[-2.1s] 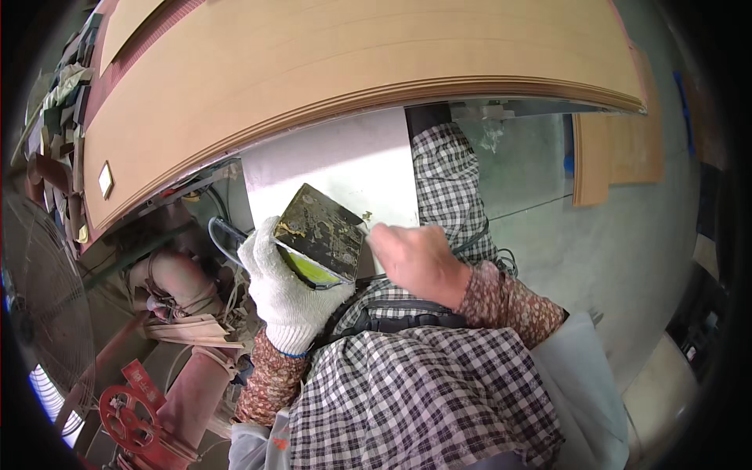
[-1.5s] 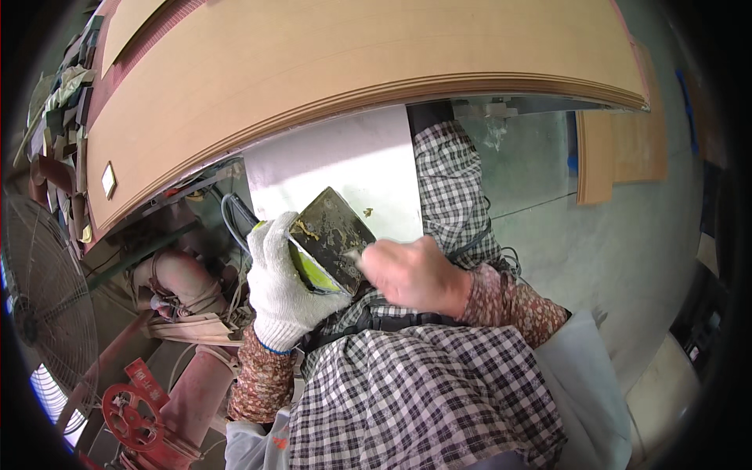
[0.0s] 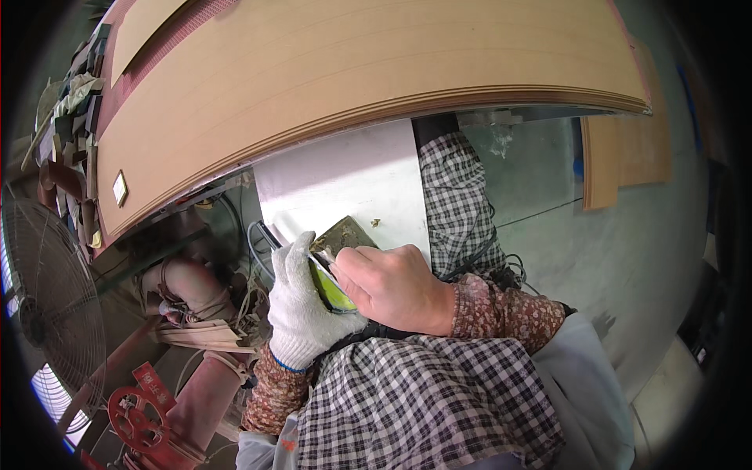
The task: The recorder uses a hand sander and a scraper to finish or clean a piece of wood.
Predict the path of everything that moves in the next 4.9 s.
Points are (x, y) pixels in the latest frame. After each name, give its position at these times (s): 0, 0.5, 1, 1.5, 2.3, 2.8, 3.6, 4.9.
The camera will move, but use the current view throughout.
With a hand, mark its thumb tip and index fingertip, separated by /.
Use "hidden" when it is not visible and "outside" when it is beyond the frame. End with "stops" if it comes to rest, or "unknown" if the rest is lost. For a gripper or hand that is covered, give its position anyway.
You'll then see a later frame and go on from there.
small metal scraper: (327, 257) (323, 251) (323, 246) (338, 234) (356, 228) (355, 236) (347, 250) (362, 256)
left hand: (357, 303)/(306, 234) (357, 303)/(309, 232) (359, 306)/(313, 234) (360, 310)/(320, 241) (358, 307)/(317, 240) stops
right hand: (336, 273)/(356, 275) (329, 264)/(348, 266) (329, 261)/(349, 263) (340, 243)/(352, 247) (355, 238)/(365, 241) (353, 247)/(368, 255) (354, 255)/(368, 261) (364, 268)/(379, 274)

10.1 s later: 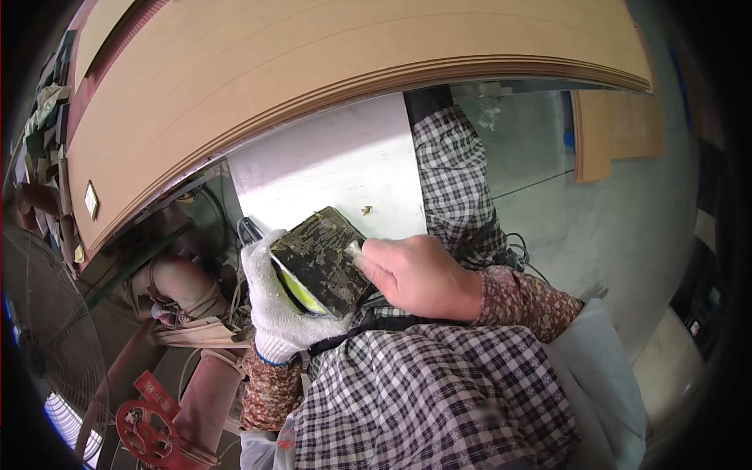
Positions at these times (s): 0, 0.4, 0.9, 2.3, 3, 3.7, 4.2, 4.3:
small metal scraper: (354, 250) (349, 267) (347, 264) (348, 223) (348, 230) (342, 224) (349, 211) (344, 216)
right hand: (360, 263)/(380, 266) (353, 284)/(372, 284) (349, 282)/(365, 281) (347, 242)/(363, 244) (351, 245)/(368, 250) (344, 237)/(361, 240) (350, 221)/(366, 227) (348, 227)/(362, 233)

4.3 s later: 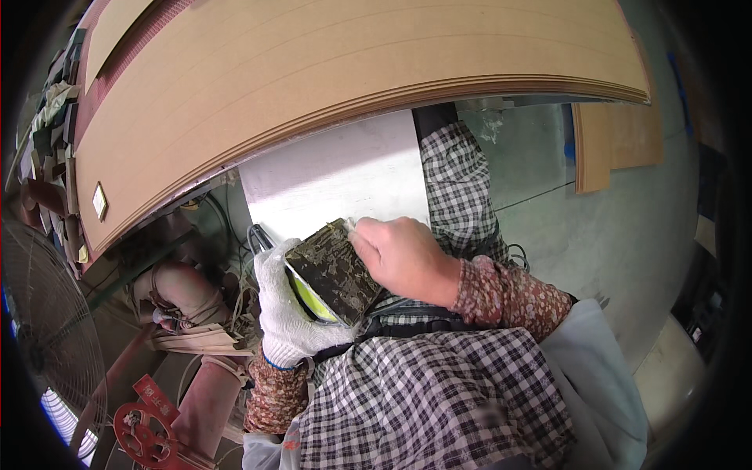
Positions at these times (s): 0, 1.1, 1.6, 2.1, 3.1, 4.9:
small metal scraper: (350, 226) (338, 224) (332, 231) (337, 221) (344, 222) (338, 241)
right hand: (354, 237)/(367, 243) (343, 237)/(355, 245) (335, 244)/(353, 249) (339, 236)/(356, 242) (343, 237)/(359, 247) (340, 256)/(361, 262)

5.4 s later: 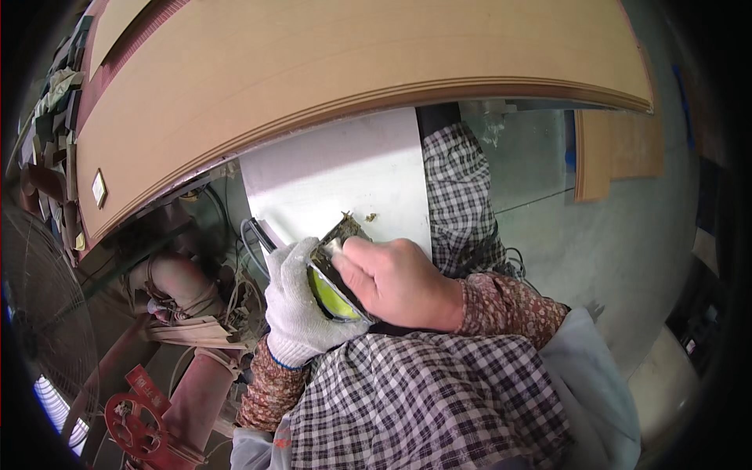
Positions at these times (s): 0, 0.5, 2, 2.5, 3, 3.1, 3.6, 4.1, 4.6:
small metal scraper: (334, 248) (334, 256) (323, 265) (339, 239) (340, 248) (336, 252) (339, 227) (335, 237) (346, 220)
right hand: (334, 264)/(349, 269) (333, 274)/(351, 278) (327, 279)/(357, 283) (336, 257)/(357, 262) (339, 259)/(357, 261) (337, 269)/(359, 268) (341, 247)/(359, 248) (337, 252)/(356, 254) (346, 234)/(356, 239)

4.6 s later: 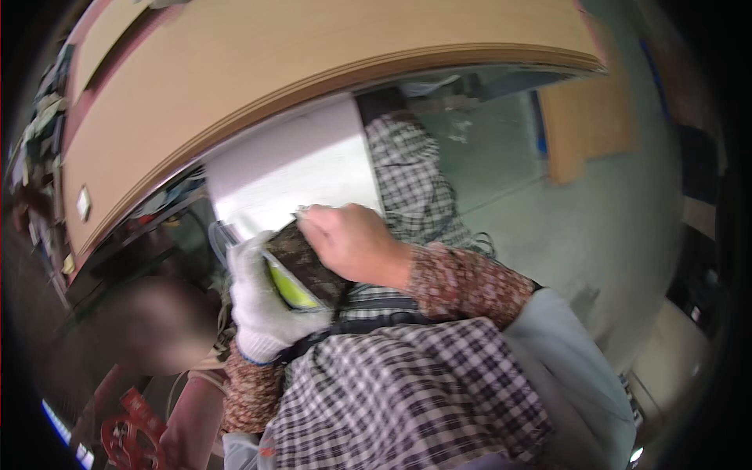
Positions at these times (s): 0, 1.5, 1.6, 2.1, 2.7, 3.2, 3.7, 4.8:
small metal scraper: (301, 215) (286, 250) (286, 243) (310, 219) (308, 220) (316, 209) (323, 211) (351, 219)
right hand: (300, 227)/(313, 233) (293, 265)/(311, 265) (294, 258)/(313, 259) (309, 227)/(324, 234) (314, 231)/(326, 236) (317, 219)/(332, 221) (330, 222)/(344, 223) (352, 228)/(350, 215)

